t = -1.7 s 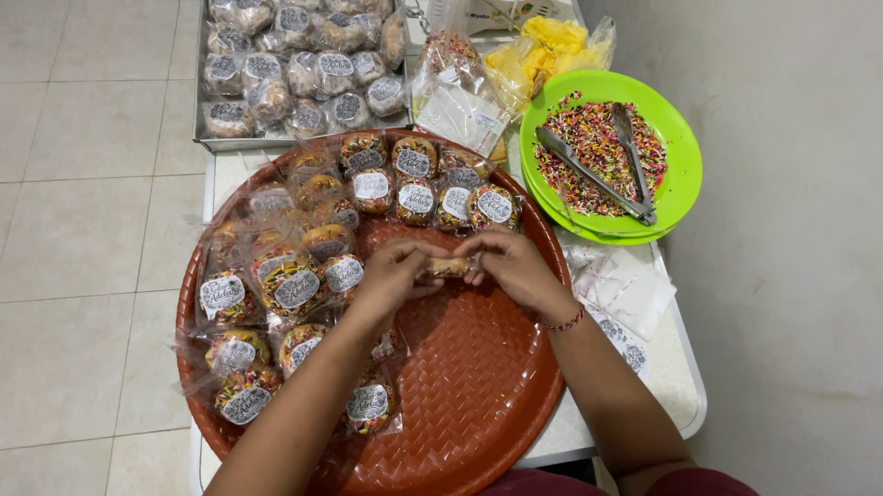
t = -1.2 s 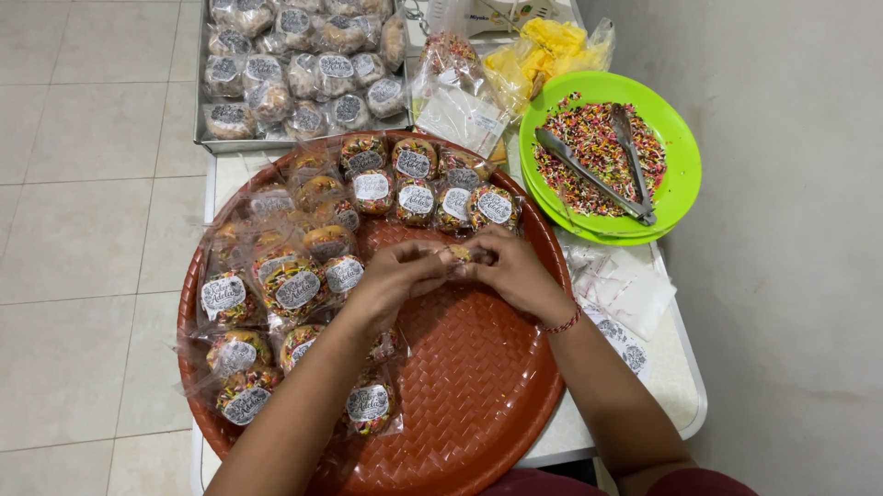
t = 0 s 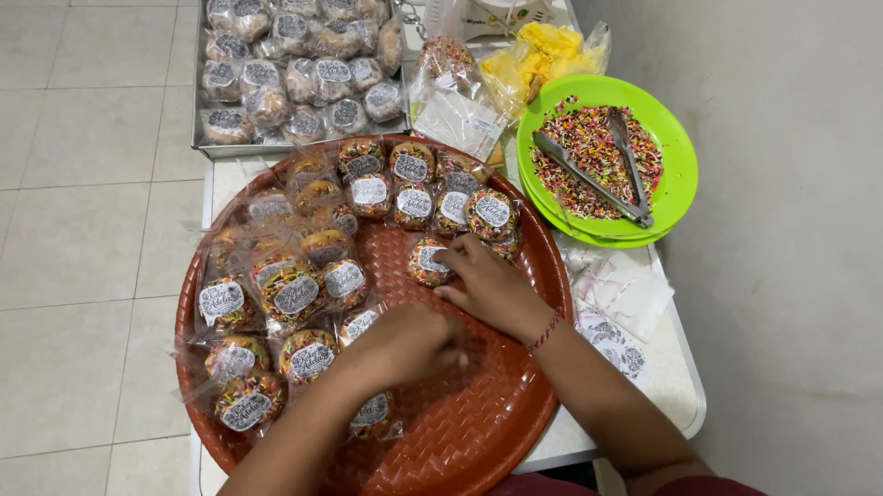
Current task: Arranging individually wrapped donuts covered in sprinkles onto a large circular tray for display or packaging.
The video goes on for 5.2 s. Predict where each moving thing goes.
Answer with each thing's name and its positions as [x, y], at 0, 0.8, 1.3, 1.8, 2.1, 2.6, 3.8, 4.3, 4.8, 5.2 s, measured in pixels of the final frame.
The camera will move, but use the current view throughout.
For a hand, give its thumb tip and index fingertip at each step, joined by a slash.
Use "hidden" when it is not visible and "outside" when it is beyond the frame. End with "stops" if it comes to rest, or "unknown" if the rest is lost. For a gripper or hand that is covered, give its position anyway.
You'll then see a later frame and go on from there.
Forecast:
wrapped sprinkle donut: [432, 262] [384, 246] stops
wrapped sprinkle donut: [371, 412] [371, 412] [371, 412] [369, 438] [403, 378] [451, 282] [395, 230] [399, 234] [405, 237] [428, 265]
wrapped sprinkle donut: [491, 214] [491, 214] [491, 214] [491, 214] [491, 214] [491, 214] [433, 260] [432, 262] [438, 254] [438, 254]
wrapped sprinkle donut: [504, 247] [504, 247] [504, 247] [504, 247] [504, 247] [504, 247] [504, 247] [504, 247] [491, 234] [489, 236]
left hand: [456, 362]/[452, 364] [467, 382]/[439, 389] [408, 271]/[400, 295] [405, 267]/[402, 285] [399, 258]/[400, 262] [445, 320]/[437, 270] [405, 254]/[376, 219] [407, 256]/[381, 222] [407, 259]/[383, 225] [425, 292]/[414, 257]
right hand: [442, 295]/[436, 262] [400, 269]/[391, 243] [379, 443]/[340, 385] [380, 424]/[365, 411] [419, 397]/[415, 366] [453, 311]/[456, 259] [452, 287]/[445, 271] [459, 293]/[439, 270] [516, 267]/[491, 225] [485, 230]/[472, 213]

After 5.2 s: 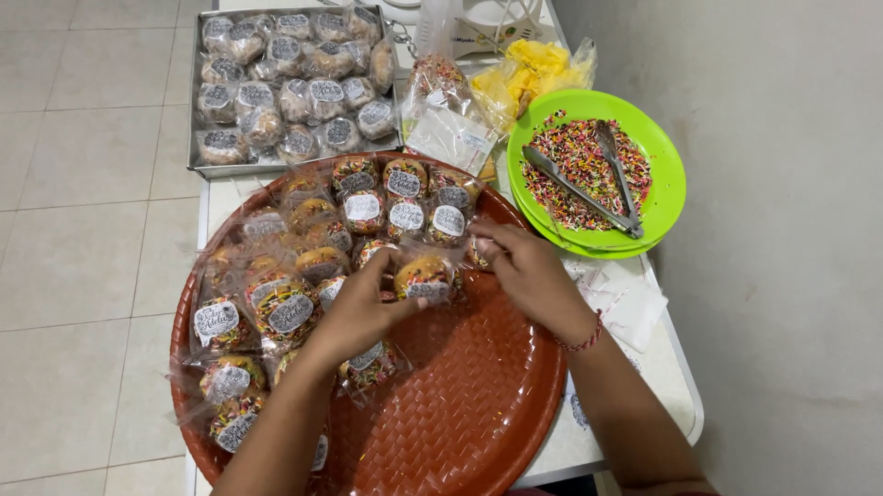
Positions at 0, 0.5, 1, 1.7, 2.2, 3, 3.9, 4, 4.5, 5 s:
wrapped sprinkle donut: [424, 281] [440, 296] [443, 304] [451, 305] [451, 307] [452, 310] [437, 292] stops
left hand: [422, 306]/[410, 272] [434, 326]/[423, 285] [434, 288]/[431, 278] [443, 306]/[442, 304] [442, 306]/[435, 305] [443, 313]/[443, 305] [409, 277]/[411, 280] stops
right hand: [480, 244]/[467, 227] [444, 317]/[433, 269] [443, 325]/[435, 283] [448, 298]/[444, 286] [448, 305]/[448, 297] [460, 296]/[462, 295] [552, 234]/[556, 234] [562, 235]/[567, 234] [595, 241]/[595, 237] [602, 228]/[604, 217]

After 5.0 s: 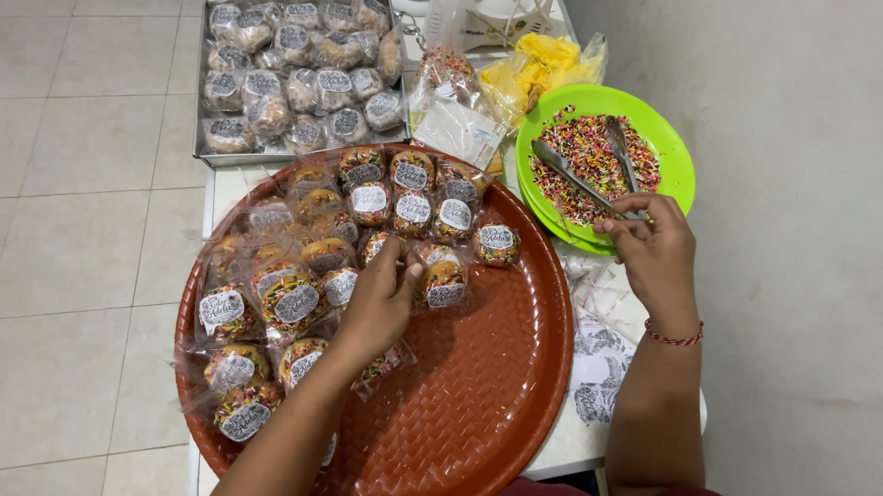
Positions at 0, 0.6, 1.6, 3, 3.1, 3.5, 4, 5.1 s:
left hand: [416, 268]/[416, 273] [416, 267]/[416, 273] [414, 267]/[414, 272] [415, 267]/[415, 272] [414, 266]/[414, 271] [415, 267]/[413, 270] [417, 266]/[414, 268] [438, 266]/[403, 242]
right hand: [610, 223]/[611, 212] [631, 220]/[626, 209] [626, 221]/[625, 206] [618, 221]/[631, 202] [624, 231]/[636, 194] [628, 233]/[667, 188] [454, 286]/[480, 216] [468, 283]/[474, 268]

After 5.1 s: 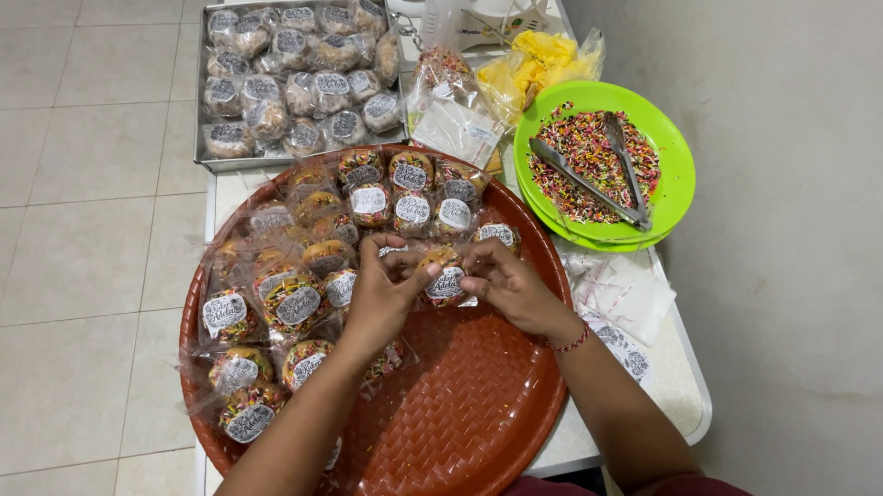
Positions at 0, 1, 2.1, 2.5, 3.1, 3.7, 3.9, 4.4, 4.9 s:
wrapped sprinkle donut: [443, 276] [456, 273] [454, 264] [451, 263] [448, 267] [446, 267] [446, 266] [487, 272] [493, 274]
left hand: [437, 267]/[401, 244] [446, 284]/[464, 241] [438, 283]/[443, 238] [434, 280]/[442, 243] [428, 283]/[436, 267] [431, 270]/[426, 272] [433, 271]/[428, 272] [434, 290]/[435, 265] [441, 313]/[445, 286]
right hand: [468, 284]/[473, 268] [476, 281]/[460, 254] [456, 284]/[456, 234] [457, 281]/[452, 234] [457, 284]/[458, 257] [454, 279]/[456, 254] [455, 281]/[457, 253] [492, 278]/[504, 245] [495, 299]/[493, 255]

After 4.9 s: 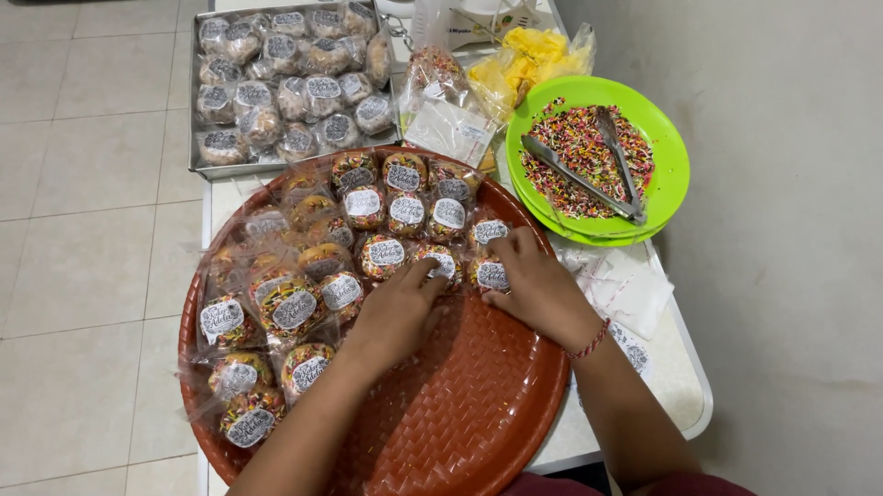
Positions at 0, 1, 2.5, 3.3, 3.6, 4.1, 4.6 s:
wrapped sprinkle donut: hidden hidden [453, 291] [459, 305] [459, 307] stops
left hand: [439, 315]/[442, 287] [430, 294]/[435, 285] [430, 278]/[427, 255] [456, 307]/[453, 303] [448, 305]/[446, 300] [452, 312]/[452, 308] [455, 313]/[451, 311]
right hand: [492, 299]/[489, 256] [479, 284]/[484, 256] [454, 301]/[463, 267] [452, 287]/[453, 292] [452, 306]/[448, 290] [462, 319]/[464, 313] [466, 308]/[467, 302]

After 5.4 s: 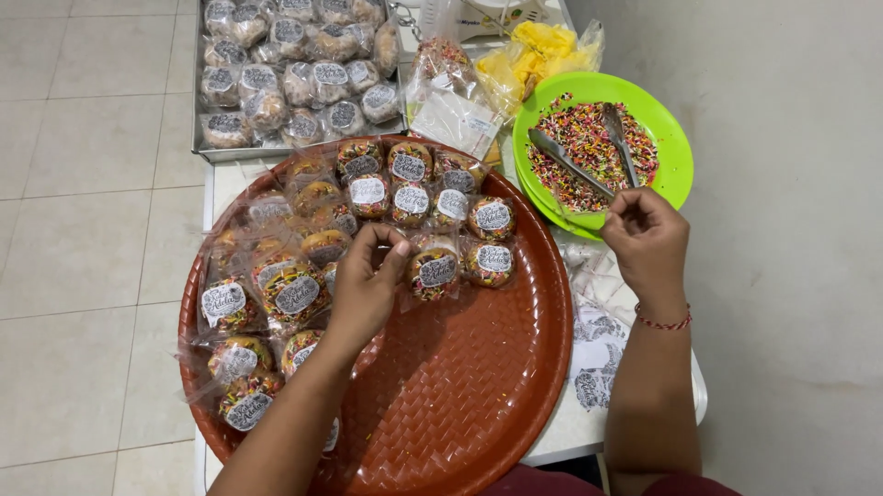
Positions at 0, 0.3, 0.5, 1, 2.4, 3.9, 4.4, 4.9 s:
wrapped sprinkle donut: [435, 271] [436, 272] [438, 272] [437, 275] [435, 273] [436, 272] [438, 274] [458, 284]
left hand: [403, 247]/[403, 249] [408, 249]/[408, 251] [408, 248]/[408, 251] [407, 250]/[409, 253] [409, 249]/[408, 255] [407, 248]/[408, 251] [410, 252]/[412, 255] [428, 261]/[416, 236]
right hand: [607, 221]/[611, 218] [617, 212]/[620, 206] [646, 209]/[623, 200] [680, 200]/[667, 199] [754, 213]/[720, 221] [757, 211]/[719, 227] [496, 251]/[499, 229] [464, 294]/[457, 262]

